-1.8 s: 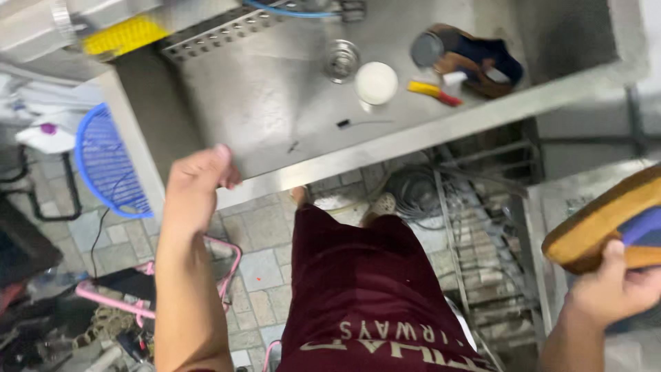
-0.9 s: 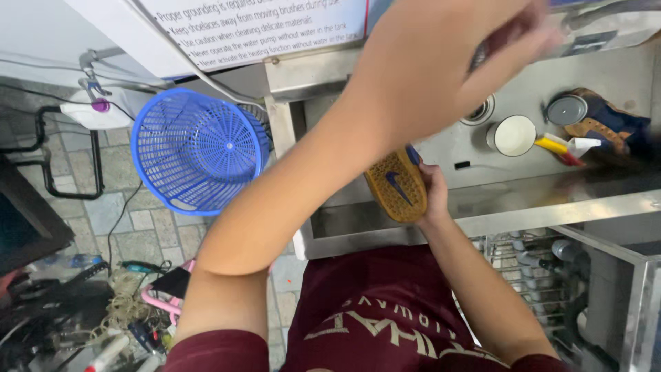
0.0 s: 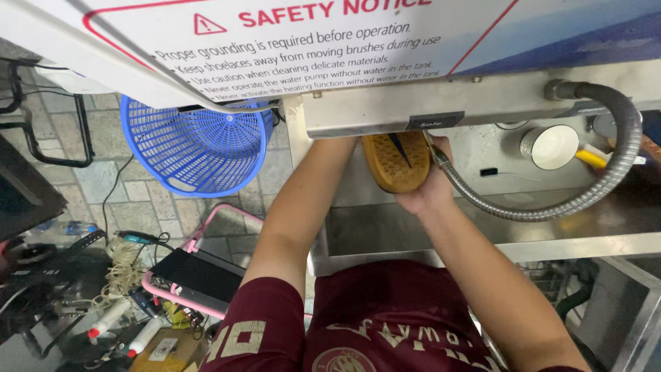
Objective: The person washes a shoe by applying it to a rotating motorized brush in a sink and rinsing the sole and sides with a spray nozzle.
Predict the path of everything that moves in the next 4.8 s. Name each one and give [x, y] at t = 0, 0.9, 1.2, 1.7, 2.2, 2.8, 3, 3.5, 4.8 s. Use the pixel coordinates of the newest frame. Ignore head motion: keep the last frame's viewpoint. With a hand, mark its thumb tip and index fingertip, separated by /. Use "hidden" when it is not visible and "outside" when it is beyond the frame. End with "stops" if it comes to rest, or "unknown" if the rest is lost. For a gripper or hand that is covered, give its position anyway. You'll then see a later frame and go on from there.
tan and navy sneaker with gum sole: [396, 153] [392, 171] [403, 179] [409, 162] [399, 163] [402, 180] [404, 162] [383, 180] [371, 133]
right hand: [434, 136]/[398, 126] [432, 168]/[402, 160] [442, 179]/[407, 172] [443, 148]/[406, 137] [438, 155]/[403, 144] [443, 183]/[411, 177] [439, 156]/[404, 145] [428, 184]/[399, 177] [398, 104]/[384, 92]

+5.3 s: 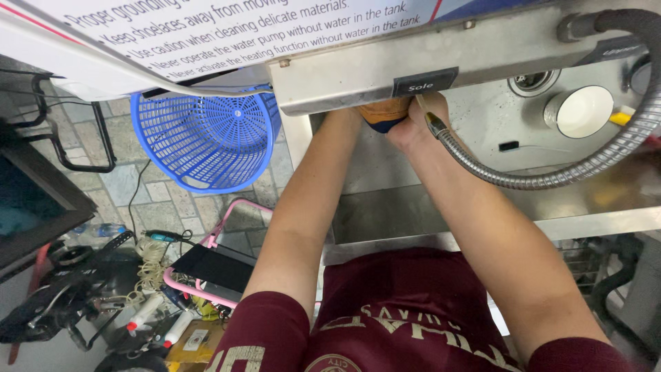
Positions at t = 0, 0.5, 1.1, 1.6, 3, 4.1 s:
tan and navy sneaker with gum sole: [384, 112] [389, 120] [407, 133] [397, 107] [426, 194] [312, 215]
right hand: [415, 75]/[396, 64] [420, 93]/[395, 85] [447, 140]/[415, 131] [430, 100]/[402, 88] [487, 189]/[461, 173] [405, 162]/[396, 143]

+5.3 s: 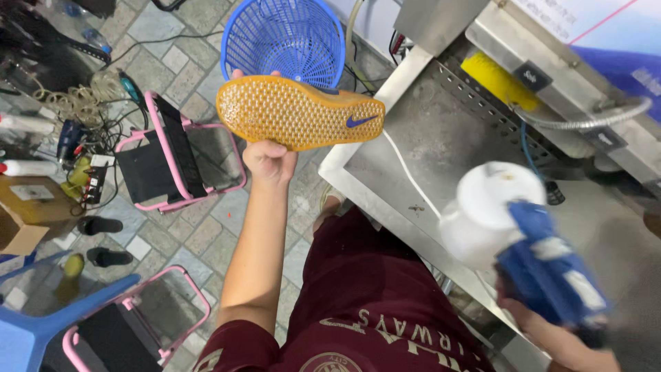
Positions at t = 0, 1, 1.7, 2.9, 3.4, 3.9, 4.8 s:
tan and navy sneaker with gum sole: [299, 114] [314, 125] [301, 151] [356, 111] [368, 121] stops
blue spray gun with white tank: [522, 248] [426, 235] [431, 236] [452, 234] [457, 224] [445, 225] [433, 225]
left hand: [282, 155]/[242, 76] [292, 154]/[283, 117] [280, 160]/[228, 152] [353, 148]/[340, 95] [367, 161]/[348, 108] stops
right hand: [514, 313]/[518, 287] [440, 287]/[437, 280] [439, 283]/[434, 272] [445, 278]/[444, 267] [450, 269]/[449, 263] [444, 271]/[441, 265] [435, 271]/[430, 265]

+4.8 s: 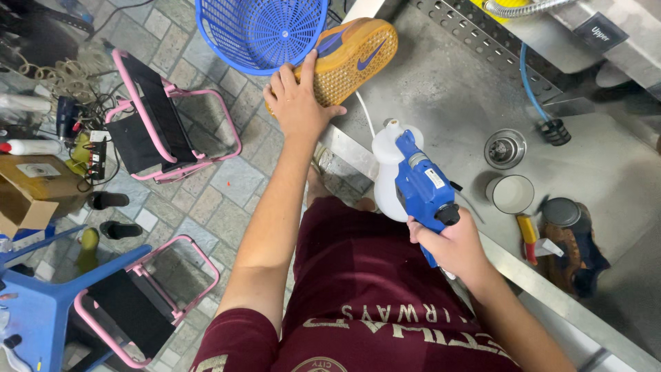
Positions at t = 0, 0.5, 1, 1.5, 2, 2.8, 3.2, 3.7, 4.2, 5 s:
blue spray gun with white tank: [413, 180] [411, 181] [412, 178] [409, 177] [408, 176] [403, 177] [407, 173] [407, 173] [429, 167] [432, 161]
right hand: [416, 228]/[411, 222] [414, 228]/[409, 222] [412, 226]/[407, 221] [411, 224]/[406, 221] [408, 223]/[404, 219] [405, 222]/[399, 216] [408, 221]/[403, 216] [408, 220]/[403, 214] [425, 214]/[422, 203] [425, 208]/[423, 201]

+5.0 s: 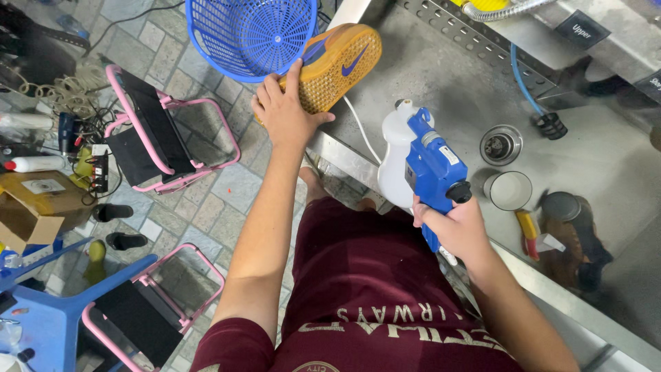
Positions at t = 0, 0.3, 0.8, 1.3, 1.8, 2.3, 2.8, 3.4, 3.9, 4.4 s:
blue spray gun with white tank: [423, 160] [419, 163] [409, 170] [409, 169] [414, 166] [433, 153] [414, 157] [405, 165] [415, 161] [416, 158]
right hand: [420, 207]/[417, 200] [420, 208]/[415, 202] [413, 217]/[407, 209] [412, 216]/[407, 207] [414, 213]/[409, 205] [424, 200]/[424, 190] [414, 205]/[409, 198] [407, 211]/[401, 205] [415, 209]/[409, 204] [414, 205]/[409, 198]

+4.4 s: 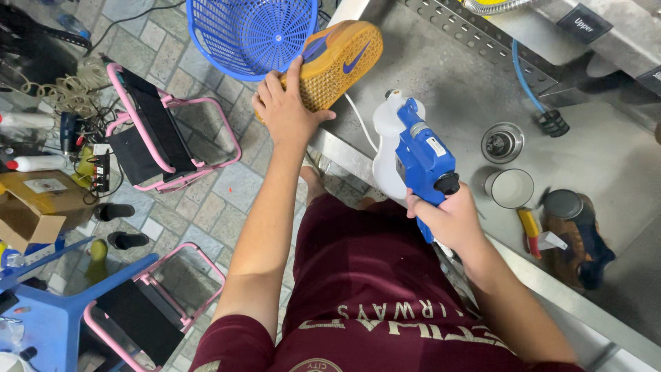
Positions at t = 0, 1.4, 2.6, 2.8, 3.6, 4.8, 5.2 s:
tan and navy sneaker with gum sole: [326, 68] [316, 62] [318, 56] [319, 54] [322, 56] stops
blue spray gun with white tank: [415, 154] [398, 163] [385, 163] [383, 160] [379, 166] [380, 162] [375, 167]
left hand: [332, 120]/[297, 58] [280, 103]/[265, 68] [283, 98]/[269, 64] stops
right hand: [413, 201]/[409, 195] [406, 212]/[399, 207] [382, 210]/[378, 203] [380, 208]/[377, 203] [384, 212]/[377, 203] [381, 209]/[376, 198] [380, 214]/[374, 203]

